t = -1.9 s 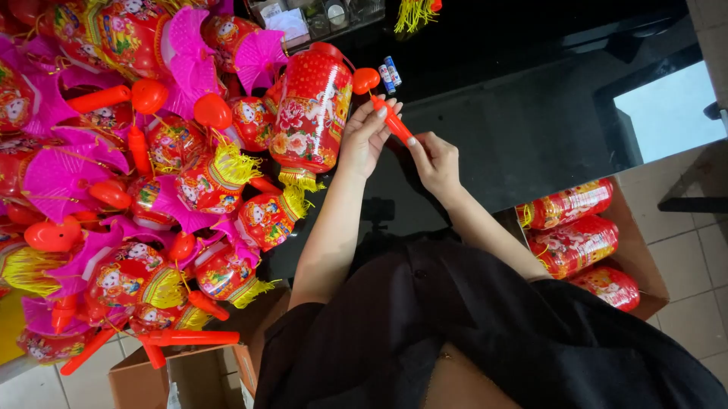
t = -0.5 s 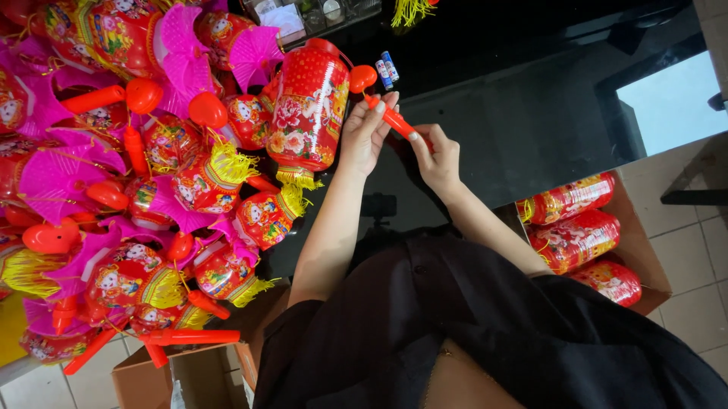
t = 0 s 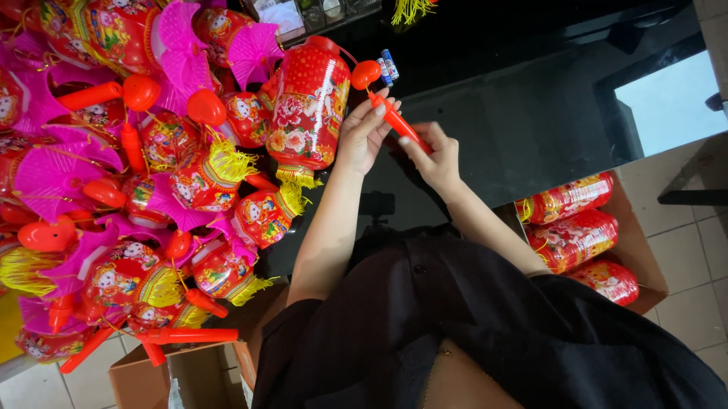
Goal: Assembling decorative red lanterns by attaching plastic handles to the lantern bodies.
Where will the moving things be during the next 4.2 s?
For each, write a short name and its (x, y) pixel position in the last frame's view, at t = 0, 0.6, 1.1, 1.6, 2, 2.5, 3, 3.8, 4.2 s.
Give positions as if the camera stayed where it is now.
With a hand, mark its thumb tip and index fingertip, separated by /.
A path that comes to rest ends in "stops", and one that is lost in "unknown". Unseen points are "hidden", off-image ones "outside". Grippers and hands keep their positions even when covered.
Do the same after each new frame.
red floral cylindrical lantern: (308, 107) (308, 107) (308, 107) (308, 107) (308, 107) (308, 107) (345, 86) (644, 294) (621, 289)
red plastic lantern handle: (399, 123) (396, 124) (398, 125) (398, 123) (400, 122) (416, 108) (446, 107) (651, 317) hidden
left hand: (383, 107)/(384, 92) (378, 106)/(377, 92) (379, 106)/(380, 91) (379, 106)/(380, 91) (388, 112)/(386, 98) (389, 130)/(338, 88) (362, 133)/(297, 82) unknown
right hand: (402, 138)/(409, 130) (398, 146)/(412, 118) (397, 145)/(407, 125) (400, 145)/(408, 127) (408, 138)/(409, 133) (428, 125)/(419, 126) (453, 127)/(440, 105) (672, 307)/(682, 294) (644, 303)/(644, 291)

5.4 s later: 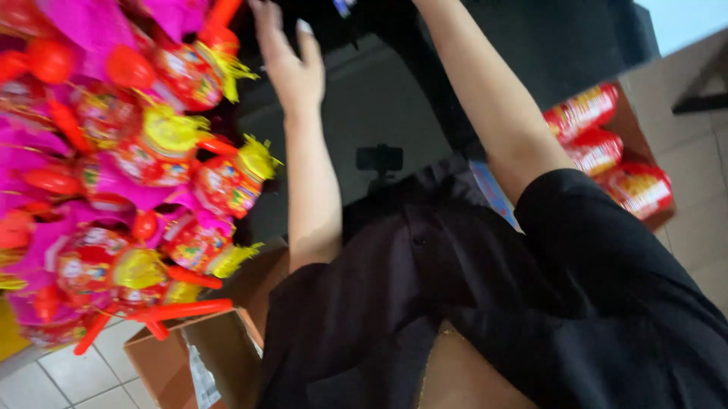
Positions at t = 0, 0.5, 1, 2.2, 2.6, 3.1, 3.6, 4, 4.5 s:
red cylindrical lantern with gold print: hidden hidden hidden (346, 52) (347, 79) stops
left hand: (304, 27)/(278, 5) (295, 13)/(293, 0) (307, 6)/outside (348, 123)/(277, 63) (356, 137)/(284, 77) (356, 137)/(281, 67) (357, 136)/(283, 67) stops

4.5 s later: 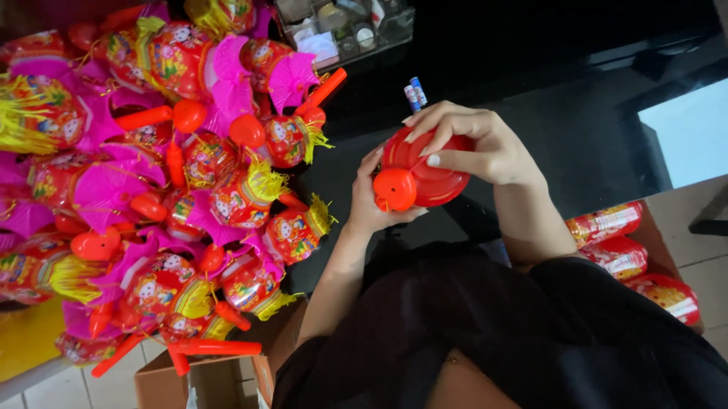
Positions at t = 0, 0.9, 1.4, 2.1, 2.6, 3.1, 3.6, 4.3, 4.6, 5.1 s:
red cylindrical lantern with gold print: (427, 166) (412, 152) (397, 125) (390, 124) (416, 146) (427, 154) (414, 155) (423, 149) (434, 158) (436, 166)
red plastic lantern handle: hidden (371, 189) (365, 167) (385, 203) (404, 205) (415, 222) (403, 211) (404, 215) (409, 224) (411, 233)
left hand: (424, 216)/(379, 150) (405, 200)/(379, 154) (379, 154)/(380, 132) (343, 136)/(392, 116) (364, 150)/(417, 129) (377, 161)/(427, 142) (363, 164)/(411, 143) (369, 162)/(423, 145) (384, 161)/(434, 154) (394, 163)/(427, 151)
right hand: (426, 167)/(423, 157) (442, 172)/(438, 106) (432, 178)/(423, 114) (461, 183)/(452, 99) (437, 234)/(433, 149) (447, 219)/(428, 155) (467, 201)/(417, 178) (477, 184)/(482, 133) (485, 172)/(449, 142) (439, 217)/(413, 190)

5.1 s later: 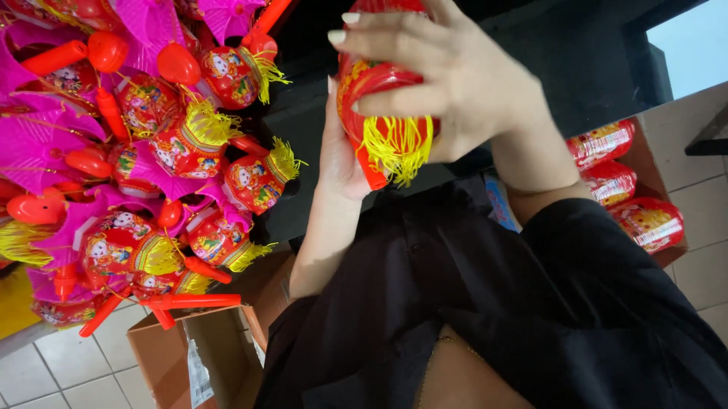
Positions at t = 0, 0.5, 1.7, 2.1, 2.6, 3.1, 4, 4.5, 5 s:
red cylindrical lantern with gold print: (387, 80) (349, 63) (361, 71) (377, 74) (367, 73) (372, 69) (370, 59) (358, 64) (367, 58)
red plastic lantern handle: (369, 165) (356, 131) hidden (356, 135) (352, 130) (352, 128) (347, 124) stops
left hand: (340, 82)/(380, 65) (318, 91)/(362, 63) (330, 97)/(337, 70) (342, 98)/(352, 76) (339, 97)/(337, 78) (340, 98)/(334, 70) (337, 89)/(334, 61) (339, 99)/(327, 68) (327, 82)/(328, 81)
right hand: (390, 141)/(356, 109) (424, 110)/(385, 101) (422, 61)/(378, 21) (418, 51)/(391, 26) (419, 42)/(400, 28) (415, 44)/(378, 35) (416, 48)/(390, 11) (407, 65)/(384, 21) (417, 64)/(392, 23)

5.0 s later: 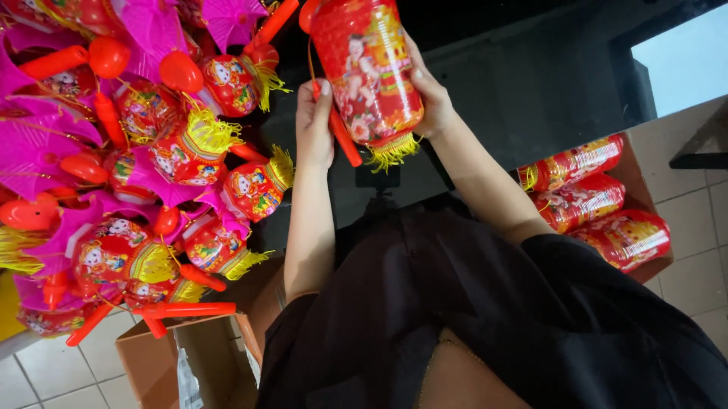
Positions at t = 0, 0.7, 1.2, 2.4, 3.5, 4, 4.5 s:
red cylindrical lantern with gold print: (366, 68) (360, 71) (294, 70) stops
red plastic lantern handle: (340, 131) (309, 143) (391, 94) (396, 72) (393, 75) (389, 71) (387, 67)
left hand: (326, 90)/(326, 89) (322, 83)/(307, 90) (370, 54)/(372, 29) (363, 57)/(370, 43) (358, 57)/(366, 44) (354, 55)/(362, 40) (351, 54)/(359, 38)
right hand: (416, 76)/(391, 35) (357, 107)/(399, 25) (387, 87)/(374, 88) (413, 87)/(417, 86) (436, 87)/(406, 105) (414, 91)/(419, 93) (411, 88)/(423, 83)

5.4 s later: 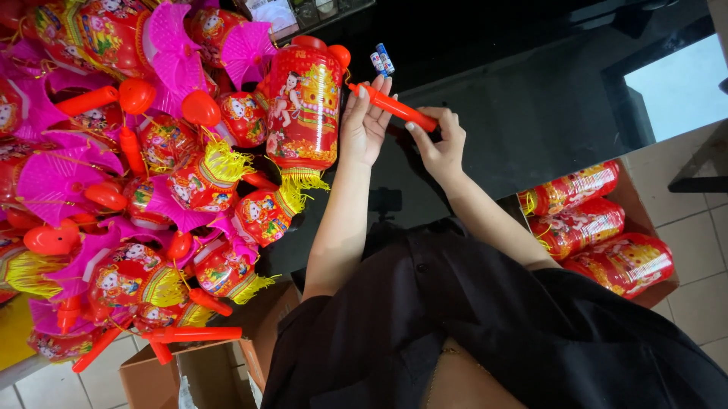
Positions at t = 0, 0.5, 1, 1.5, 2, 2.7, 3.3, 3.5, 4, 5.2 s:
red plastic lantern handle: (396, 108) (386, 109) (376, 118) (384, 120) (388, 120) (399, 121) (397, 119) (385, 121) (378, 124) (383, 120)
blue and white AA battery: (386, 58) (386, 58) (386, 58) (396, 60) (408, 62) (421, 91) hidden hidden hidden hidden
blue and white AA battery: (379, 65) (379, 65) (379, 65) (379, 65) (379, 65) hidden hidden hidden hidden (425, 53)
left hand: (363, 89)/(368, 84) (358, 91)/(369, 83) (360, 95)/(378, 101) (374, 93)/(378, 103) (384, 96)/(378, 104) (405, 107)/(388, 116) (407, 110)/(387, 118) (388, 104)/(377, 116) (376, 107)/(372, 118) (381, 102)/(376, 115)
right hand: (409, 123)/(417, 115) (405, 124)/(407, 108) (399, 122)/(387, 119) (384, 77)/(376, 45) (416, 65)/(407, 54) (424, 92)/(417, 80) (408, 98)/(386, 85) (396, 81)/(382, 54) (346, 101)/(344, 69) (429, 50)/(428, 44)

